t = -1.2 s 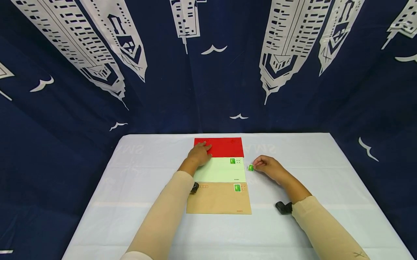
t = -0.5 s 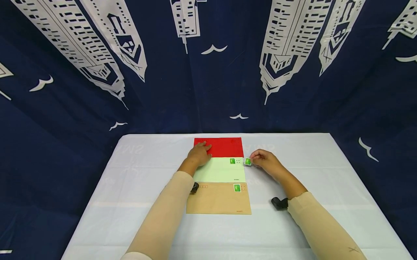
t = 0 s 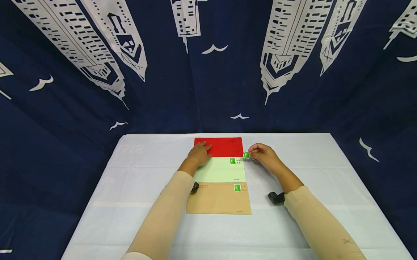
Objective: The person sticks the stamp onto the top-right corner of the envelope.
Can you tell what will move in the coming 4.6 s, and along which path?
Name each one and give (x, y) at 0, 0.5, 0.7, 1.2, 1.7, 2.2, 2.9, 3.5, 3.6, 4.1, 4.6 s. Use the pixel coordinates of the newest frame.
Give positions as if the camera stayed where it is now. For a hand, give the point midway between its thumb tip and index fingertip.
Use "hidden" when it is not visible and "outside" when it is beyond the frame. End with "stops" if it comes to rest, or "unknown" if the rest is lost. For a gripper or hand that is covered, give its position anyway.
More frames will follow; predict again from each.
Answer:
green postage stamp: (246, 155) (244, 151) (243, 150) (240, 147) (237, 146) (235, 144) (233, 142) stops
right hand: (254, 152) (252, 149) (250, 147) (248, 145) (245, 144) (243, 142) (240, 140) stops

